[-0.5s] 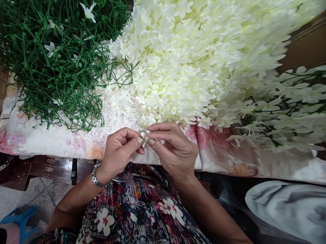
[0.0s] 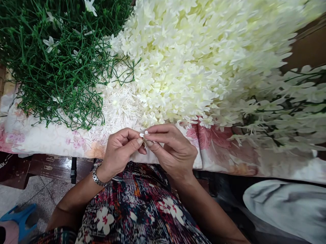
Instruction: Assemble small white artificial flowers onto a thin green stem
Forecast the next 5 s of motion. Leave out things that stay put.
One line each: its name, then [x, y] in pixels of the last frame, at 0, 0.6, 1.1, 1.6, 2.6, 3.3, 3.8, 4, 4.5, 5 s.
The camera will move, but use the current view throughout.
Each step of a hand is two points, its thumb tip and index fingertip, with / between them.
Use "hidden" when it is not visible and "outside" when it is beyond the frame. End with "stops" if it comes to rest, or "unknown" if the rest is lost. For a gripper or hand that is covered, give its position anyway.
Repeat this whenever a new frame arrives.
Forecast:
small white artificial flower: [144, 136] [141, 141] [139, 144] [142, 140] [143, 142] [147, 136] [143, 140] [143, 140] [140, 144] [138, 150]
thin green stem: hidden hidden hidden hidden [54, 137] [139, 137] [135, 154] [134, 155] [135, 150] [135, 146]
left hand: [143, 140]/[143, 141] [138, 143]/[138, 130] [135, 145]/[143, 136] [91, 113]/[94, 117] [57, 122]/[56, 123] [139, 136]/[139, 137] [140, 141]/[147, 143] [141, 141]/[143, 141] [138, 140]/[139, 140] [136, 144]/[138, 144]
right hand: [148, 143]/[146, 137] [139, 161]/[144, 124] [145, 147]/[141, 145] [147, 143]/[146, 144] [147, 145]/[145, 144] [152, 141]/[150, 141] [149, 145]/[146, 144] [150, 144]/[147, 143] [150, 146]/[143, 143] [146, 157]/[143, 150]

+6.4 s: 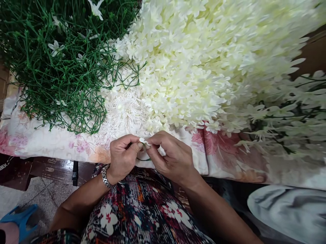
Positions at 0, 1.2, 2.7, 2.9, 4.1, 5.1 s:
small white artificial flower: [143, 141] [146, 145] [127, 158] [119, 159] [122, 148] [128, 151]
thin green stem: [143, 156] [144, 154] [136, 162] [136, 163] [132, 149] [139, 153]
small white artificial flower: hidden hidden hidden hidden [141, 151] [149, 156]
left hand: [142, 142]/[143, 147] [142, 145]/[148, 148] [143, 166]/[139, 162] [133, 160]/[134, 161] [141, 149]/[141, 152] [146, 155]/[144, 156]
right hand: [149, 145]/[147, 145] [153, 149]/[147, 148] [145, 167]/[137, 165] [145, 161]/[140, 153] [150, 150]/[145, 145] [155, 153]/[151, 155]

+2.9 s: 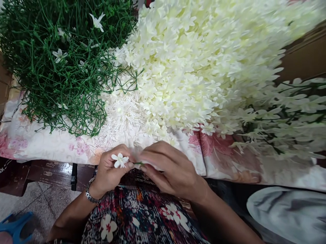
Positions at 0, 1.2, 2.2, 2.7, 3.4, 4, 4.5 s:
small white artificial flower: [120, 160] [122, 149] [128, 153] [119, 152] [105, 147] [99, 156] [110, 166]
thin green stem: [137, 163] [132, 150] [140, 154] [132, 151] [113, 149] [108, 159] [118, 165]
small white artificial flower: hidden [141, 152] [149, 157] [146, 151] [126, 147] [124, 155] [131, 156]
left hand: [134, 161]/[134, 162] [141, 150]/[141, 153] [146, 156]/[144, 157] [138, 151]/[139, 150] [125, 149]/[124, 147] [122, 158]/[123, 152] [129, 158]/[133, 153]
right hand: [146, 162]/[140, 154] [150, 151]/[145, 146] [155, 154]/[151, 156] [155, 153]/[150, 152] [147, 136]/[138, 131] [139, 160]/[132, 157] [137, 159]/[137, 161]

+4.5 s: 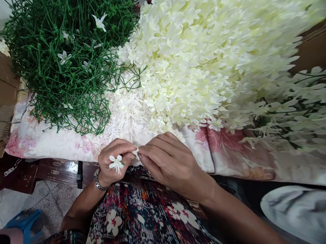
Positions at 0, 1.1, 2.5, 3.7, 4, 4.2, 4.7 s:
small white artificial flower: [116, 163] [121, 156] [131, 159] [137, 164] [138, 163] [137, 163] [135, 159]
thin green stem: [124, 162] [130, 156] [143, 152] [145, 154] [144, 155] [143, 155] [144, 152]
small white artificial flower: [136, 152] [144, 151] [156, 151] [150, 153] [148, 152] [147, 152] [151, 152]
left hand: [135, 155]/[138, 149] [141, 153]/[141, 151] [145, 156]/[152, 159] [141, 158]/[149, 157] [139, 159]/[142, 164] [139, 158]/[141, 164] [143, 156]/[147, 159]
right hand: [143, 155]/[142, 158] [141, 166]/[137, 140] [158, 155]/[153, 152] [157, 157]/[154, 156] [157, 154]/[154, 156] [156, 152]/[153, 157] [153, 159]/[148, 144]

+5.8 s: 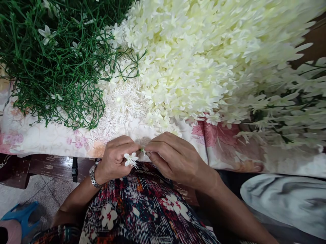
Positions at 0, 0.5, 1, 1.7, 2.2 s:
small white artificial flower: [131, 159] [136, 160] [134, 155] [128, 152] [132, 150]
right hand: [152, 153]/[148, 153] [153, 152]/[147, 154] [147, 149]/[142, 148] [153, 152]/[147, 148] [150, 148]/[147, 148]

